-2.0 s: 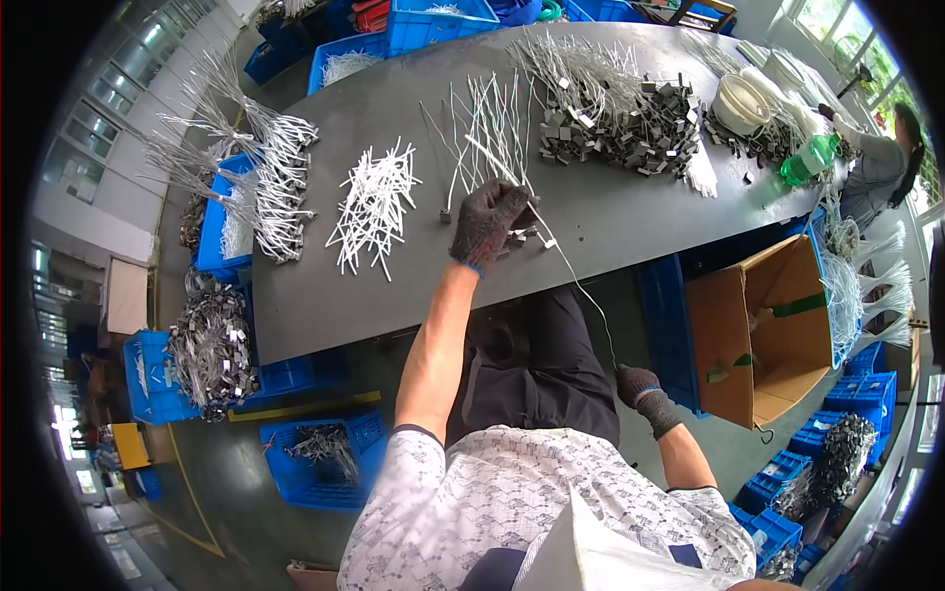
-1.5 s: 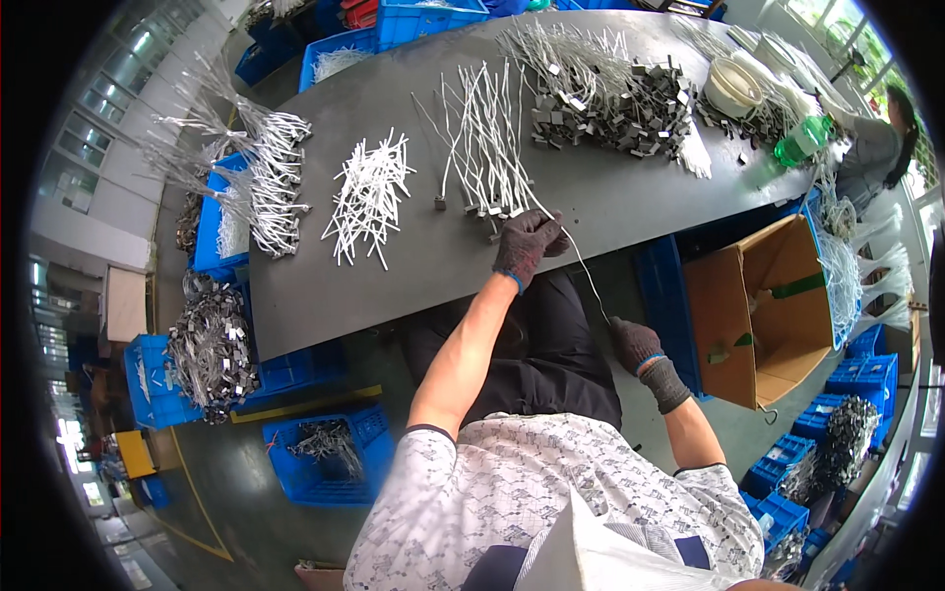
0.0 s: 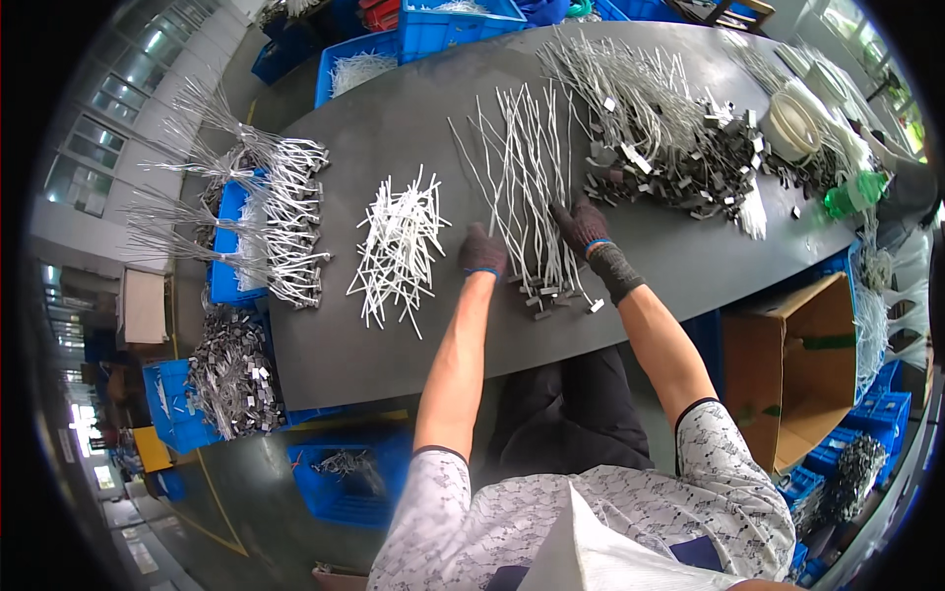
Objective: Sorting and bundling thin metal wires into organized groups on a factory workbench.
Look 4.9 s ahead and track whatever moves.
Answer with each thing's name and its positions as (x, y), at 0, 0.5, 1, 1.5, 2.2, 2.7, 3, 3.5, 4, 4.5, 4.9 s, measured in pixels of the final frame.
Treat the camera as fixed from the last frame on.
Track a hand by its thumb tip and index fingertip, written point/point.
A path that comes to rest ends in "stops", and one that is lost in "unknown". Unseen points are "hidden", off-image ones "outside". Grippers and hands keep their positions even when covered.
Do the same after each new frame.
bundle of sleeved metal wires: (532, 202) (520, 214) (531, 303) (482, 235) (414, 214) (419, 223) (427, 224) (499, 253) (505, 267) (508, 287) (525, 311)
white tie strip: hidden hidden hidden hidden hidden (717, 233) (697, 261) (602, 232) (518, 331) (514, 327) (541, 293)
left hand: (496, 235)/(484, 230) (541, 250)/(535, 244) (541, 226)/(544, 234) (485, 192)/(470, 185) (415, 169)/(412, 168) (413, 169)/(414, 167) (443, 182)/(445, 175) (526, 208)/(526, 196) (526, 250)/(513, 253) (537, 256)/(533, 274) (520, 285)/(512, 274)
right hand: (553, 207)/(578, 201) (516, 242)/(535, 236) (573, 310)/(576, 290) (582, 279)/(599, 232) (718, 218)/(719, 214) (711, 257)/(714, 255) (668, 308)/(671, 306) (604, 279)/(604, 274) (514, 365)/(513, 361) (545, 323)/(541, 298) (573, 331)/(567, 330)

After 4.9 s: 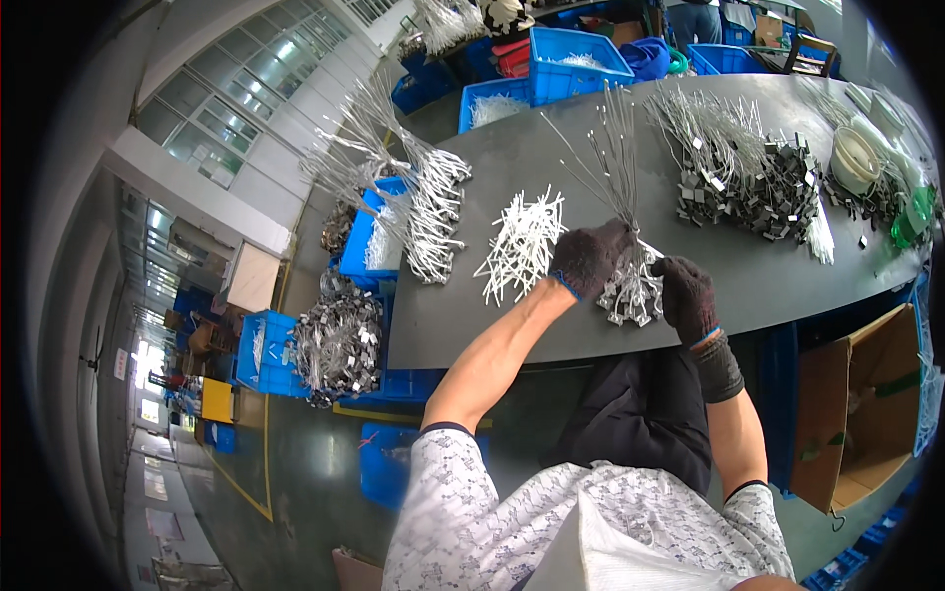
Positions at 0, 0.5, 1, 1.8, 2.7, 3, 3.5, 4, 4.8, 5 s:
bundle of sleeved metal wires: (629, 225) (623, 227) (626, 225) (630, 228) (639, 232) (636, 235) (641, 236) (642, 232) (598, 243) (550, 269)
white tie strip: (644, 248) (643, 244) (629, 201) (606, 238) (639, 239) (633, 237) (634, 247) (631, 244) hidden hidden
left hand: (630, 241)/(626, 236) (603, 196)/(614, 202) (633, 198)/(635, 210) (630, 223)/(632, 215) (640, 217)/(641, 222) (636, 230)/(637, 226) (638, 235)/(638, 228) (610, 234)/(607, 248) (537, 168)/(574, 188) (407, 164)/(462, 171)
right hand: (664, 278)/(660, 279) (666, 254)/(662, 254) (662, 210)/(664, 193) (640, 230)/(627, 229) (653, 205)/(655, 197) (651, 228)/(651, 231) (645, 242)/(630, 242) (655, 249)/(659, 244) (753, 364)/(753, 361) (754, 381)/(753, 376)

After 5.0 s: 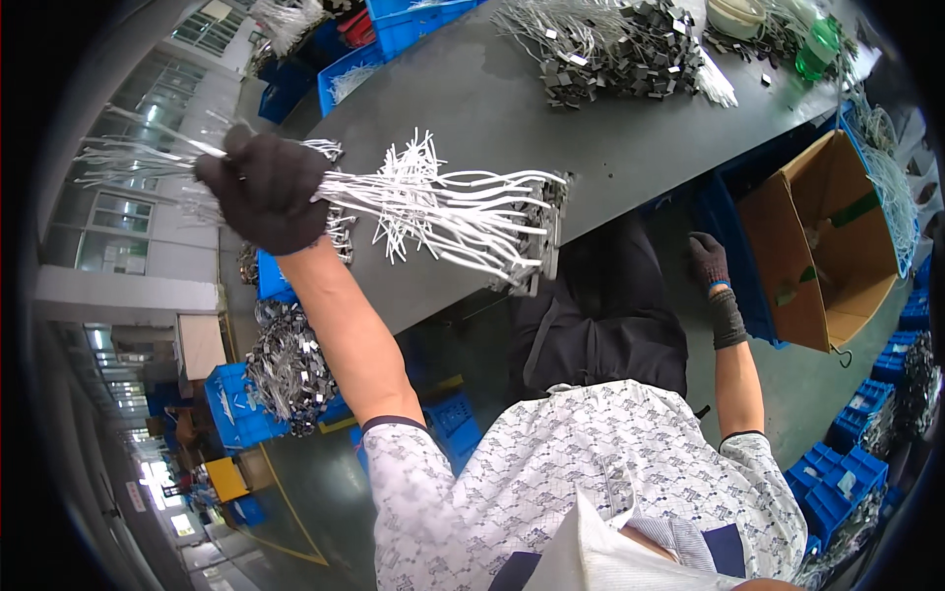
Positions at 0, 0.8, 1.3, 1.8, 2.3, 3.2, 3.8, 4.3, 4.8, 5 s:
bundle of sleeved metal wires: (347, 189) (336, 180) (347, 126) (314, 98) (297, 90) (282, 133) (291, 118) stops
short white sleeve tube: hidden hidden hidden hidden hidden hidden hidden hidden (480, 186) (461, 207)
left hand: (204, 165)/(238, 144) (192, 67)/(219, 76) (259, 54)/(277, 61) (259, 58)/(272, 64) (264, 65)/(277, 72) (273, 118)/(271, 139) (432, 245)/(428, 256) (452, 241)/(447, 248) (484, 208)/(478, 209) (477, 220)/(470, 221)
right hand: (691, 239)/(688, 235) (667, 230)/(665, 225) (599, 182)/(595, 183) (377, 127)/(380, 124) (403, 100)/(401, 96) (482, 127)/(482, 121) (494, 128)/(492, 124) (624, 224)/(622, 219) (645, 180)/(646, 168) (597, 115)/(601, 116)

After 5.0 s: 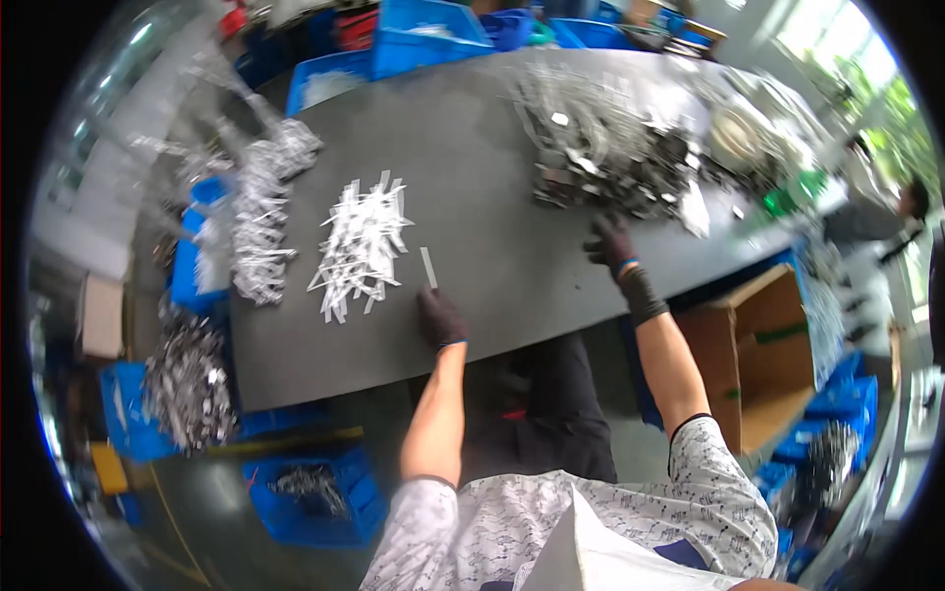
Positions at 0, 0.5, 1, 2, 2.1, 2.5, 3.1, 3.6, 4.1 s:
thin wire with metal clip: hidden hidden (602, 242) (550, 305) (568, 316) (583, 330) (510, 214) (508, 193) (502, 189)
short white sleeve tube: (428, 267) (437, 259) (431, 259) (445, 213) (470, 217) (511, 234) (562, 301) (518, 245) (515, 240)
left hand: (442, 287)/(433, 285) (448, 282)/(434, 277) (445, 280)/(437, 276) (479, 228)/(486, 230) (491, 234)/(500, 236) (530, 246)/(534, 255) (583, 323)/(581, 326) (514, 265)/(509, 267) (406, 272)/(394, 279)
right hand: (600, 218)/(599, 215) (601, 188)/(597, 195) (587, 316)/(584, 317) (622, 407)/(621, 405) (622, 404)/(619, 402) (632, 416)/(631, 413) (581, 319)/(582, 304) (591, 204)/(606, 187) (596, 223)/(610, 221)

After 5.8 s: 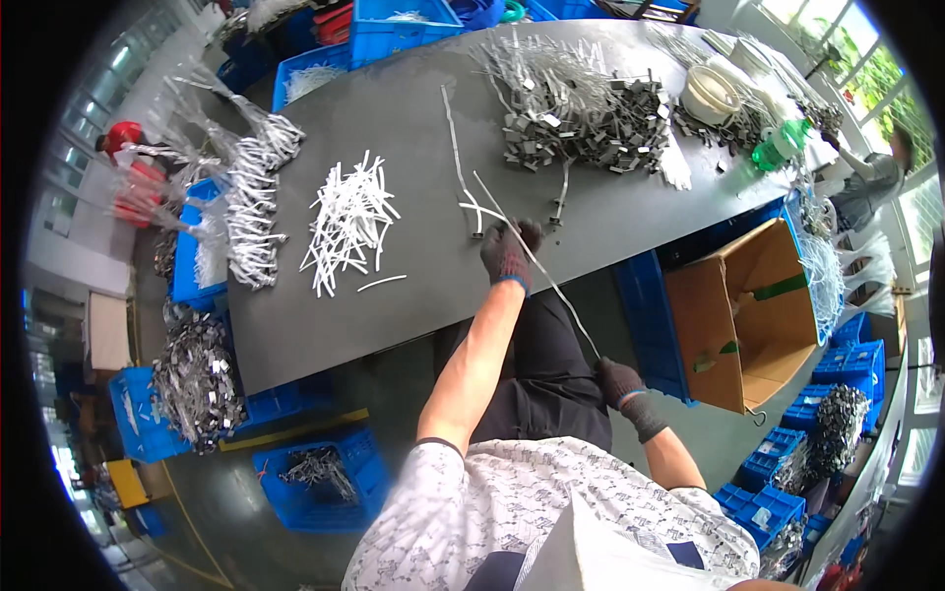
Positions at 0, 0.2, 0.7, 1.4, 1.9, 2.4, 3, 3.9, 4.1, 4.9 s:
thin wire with metal clip: (546, 275) (533, 290) (500, 220) (445, 173) (430, 170) stops
short white sleeve tube: (481, 210) (405, 197) (501, 218) (472, 213) (458, 216) stops
thin wire with metal clip: hidden hidden hidden hidden (574, 188) (604, 305) (529, 276) (461, 164) (457, 156) (445, 173)
short white sleeve tube: (381, 281) (381, 281) (381, 281) (381, 281) (393, 278) (383, 275) (399, 192) (511, 231) (497, 223) (443, 229)
thin wire with metal clip: (565, 177) (565, 177) (565, 177) (565, 177) (565, 177) (565, 177) (565, 177) (565, 177) (565, 177) (581, 193)
left hand: (512, 221)/(512, 224) (438, 202)/(441, 203) (526, 225)/(530, 235) (498, 227)/(502, 236) (391, 278)/(385, 288) (404, 279)/(408, 282) (439, 191)/(441, 192) (531, 262)/(534, 264) (514, 252)/(517, 255) (386, 258)/(381, 261)
right hand: (604, 375)/(606, 374) (612, 373)/(615, 374) (586, 338)/(591, 331) (556, 223)/(564, 219) (565, 224)/(564, 232) (627, 414)/(628, 412) (600, 357)/(600, 354) (537, 274)/(536, 248) (520, 241)/(518, 232) (576, 243)/(573, 243)

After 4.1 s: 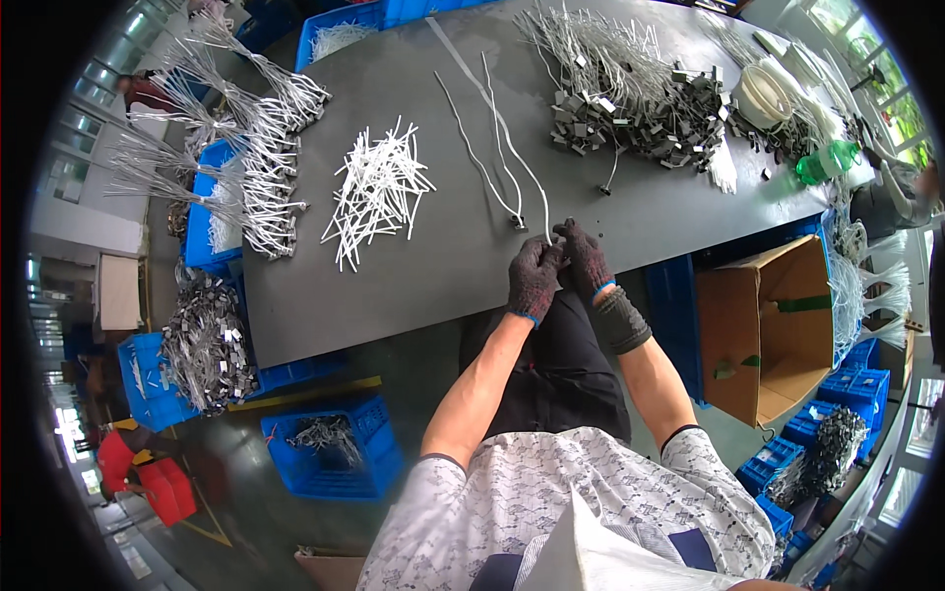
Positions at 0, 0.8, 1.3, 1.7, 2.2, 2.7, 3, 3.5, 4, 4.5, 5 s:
thin wire with metal clip: (506, 136) (489, 151) stops
short white sleeve tube: (545, 214) (482, 211) (482, 211) (482, 211) (482, 211) (482, 211) (482, 211) (482, 211) (482, 211) hidden hidden
thin wire with metal clip: (614, 164) (630, 186) (607, 248) (563, 266) (534, 167) (500, 157) (504, 140) stops
short white sleeve tube: hidden hidden (486, 200) (441, 164) (565, 218) (528, 204) (534, 185) stops
thin wire with metal clip: hidden hidden hidden hidden hidden hidden hidden (617, 183) (621, 261) (565, 280) (570, 278)
short white sleeve tube: hidden hidden hidden hidden hidden hidden hidden hidden (465, 212) (449, 165) (491, 163)
left hand: (558, 244)/(560, 246) (415, 233)/(409, 235) (508, 216)/(508, 216) (474, 174)/(475, 173) (574, 223)/(572, 235) (554, 225)/(549, 237) (471, 188)/(467, 192) (421, 195)/(416, 199) (484, 223)/(484, 222) (484, 179)/(485, 181) (510, 190)/(512, 193)
right hand: (564, 233)/(562, 220) (618, 236)/(614, 236) (632, 367)/(630, 365) (630, 357)/(631, 354) (606, 305)/(605, 295) (582, 209)/(598, 189) (597, 161)/(610, 149) (608, 249)/(604, 247) (639, 382)/(639, 380) (637, 367)/(635, 365) (634, 370)/(633, 367)

